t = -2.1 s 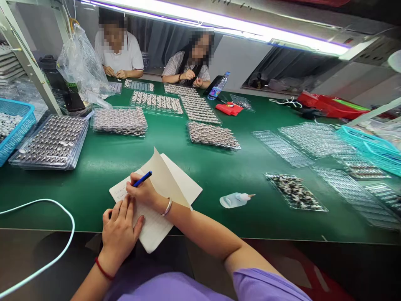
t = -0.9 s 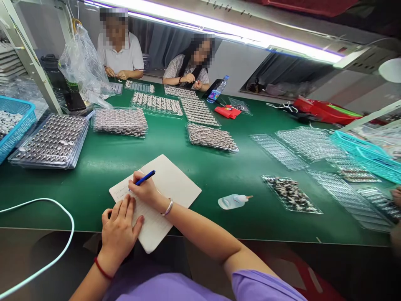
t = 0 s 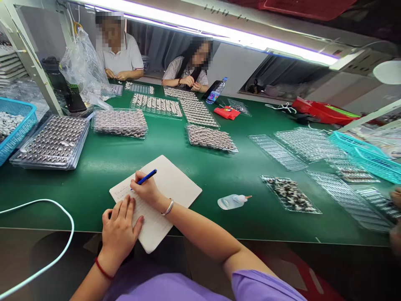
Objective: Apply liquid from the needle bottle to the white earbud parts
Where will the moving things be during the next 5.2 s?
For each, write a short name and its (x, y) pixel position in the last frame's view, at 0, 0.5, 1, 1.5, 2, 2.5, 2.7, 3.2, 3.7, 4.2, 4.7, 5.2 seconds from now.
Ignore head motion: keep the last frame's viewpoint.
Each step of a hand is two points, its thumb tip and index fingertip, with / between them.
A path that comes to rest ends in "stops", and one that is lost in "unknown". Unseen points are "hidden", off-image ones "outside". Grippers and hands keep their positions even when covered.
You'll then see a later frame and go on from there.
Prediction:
blue pen: (146, 178) (147, 177) (139, 186) (136, 186) (135, 187) (138, 184) (138, 186) (139, 189) stops
left hand: (139, 215)/(133, 198) (138, 216)/(134, 200) (132, 221)/(132, 207) (132, 221)/(131, 206) (132, 219)/(131, 205) (132, 220)/(131, 207) (132, 222)/(130, 207) (133, 224)/(130, 210) (133, 226)/(131, 211) (136, 229)/(132, 212) outside unknown
right hand: (132, 181)/(138, 185) (133, 179)/(140, 183) (121, 187)/(130, 190) (120, 186)/(129, 191) (119, 186)/(128, 191) (122, 183)/(129, 189) (122, 187)/(129, 191) (120, 190)/(130, 195) stops

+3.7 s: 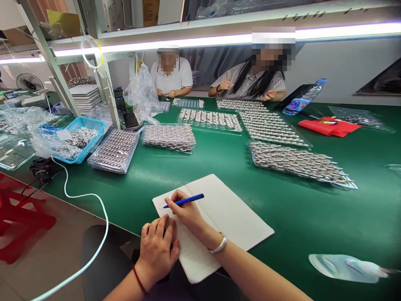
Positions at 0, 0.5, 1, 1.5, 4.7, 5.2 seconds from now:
labeled clear zip bag of small metallic parts: (60, 140) (60, 140) (60, 140) hidden hidden (95, 135)
left hand: (175, 237)/(174, 221) (178, 241)/(176, 222) (81, 146)/(79, 143) unknown
right hand: (165, 197)/(174, 205) (164, 199)/(173, 207) (165, 198)/(173, 206) (165, 198)/(173, 207) (167, 189)/(173, 198) (167, 193)/(173, 203)

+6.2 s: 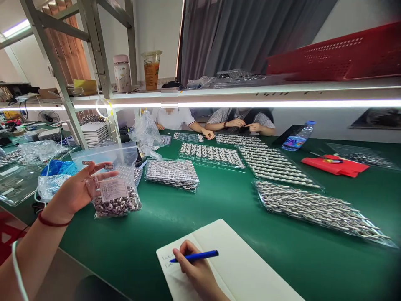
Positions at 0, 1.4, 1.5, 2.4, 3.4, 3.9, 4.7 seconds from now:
labeled clear zip bag of small metallic parts: (112, 185) (118, 192) (118, 192) (120, 193) (117, 194) (115, 193) (115, 191)
left hand: (97, 162)/(110, 165) (101, 166)/(113, 169) (101, 166)/(114, 169) (101, 167)/(117, 172) (101, 168)/(115, 172) (98, 168)/(112, 171) (96, 168)/(111, 169)
right hand: (174, 247)/(183, 260) (174, 248)/(183, 261) (174, 247)/(183, 261) (174, 248)/(183, 261) (174, 248)/(182, 261) (173, 248)/(183, 261) (173, 249)/(169, 251)

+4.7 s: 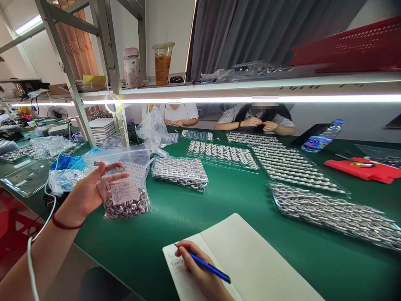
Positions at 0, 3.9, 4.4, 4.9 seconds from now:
blue pen: (204, 263) hidden hidden (200, 252)
labeled clear zip bag of small metallic parts: (123, 186) (117, 143) (128, 139) (130, 134)
left hand: (105, 163)/(120, 165) (98, 140)/(107, 132) (137, 126)/(136, 125) (138, 122)/(138, 121)

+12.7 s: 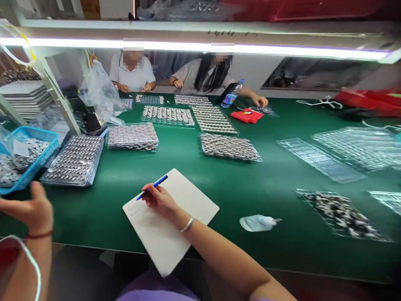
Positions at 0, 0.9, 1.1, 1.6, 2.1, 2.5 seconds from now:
blue pen: (153, 186) (152, 205) stops
left hand: (46, 183)/outside (145, 237)/(141, 216) stops
right hand: (149, 184)/(144, 190) (136, 208)/(145, 212) stops

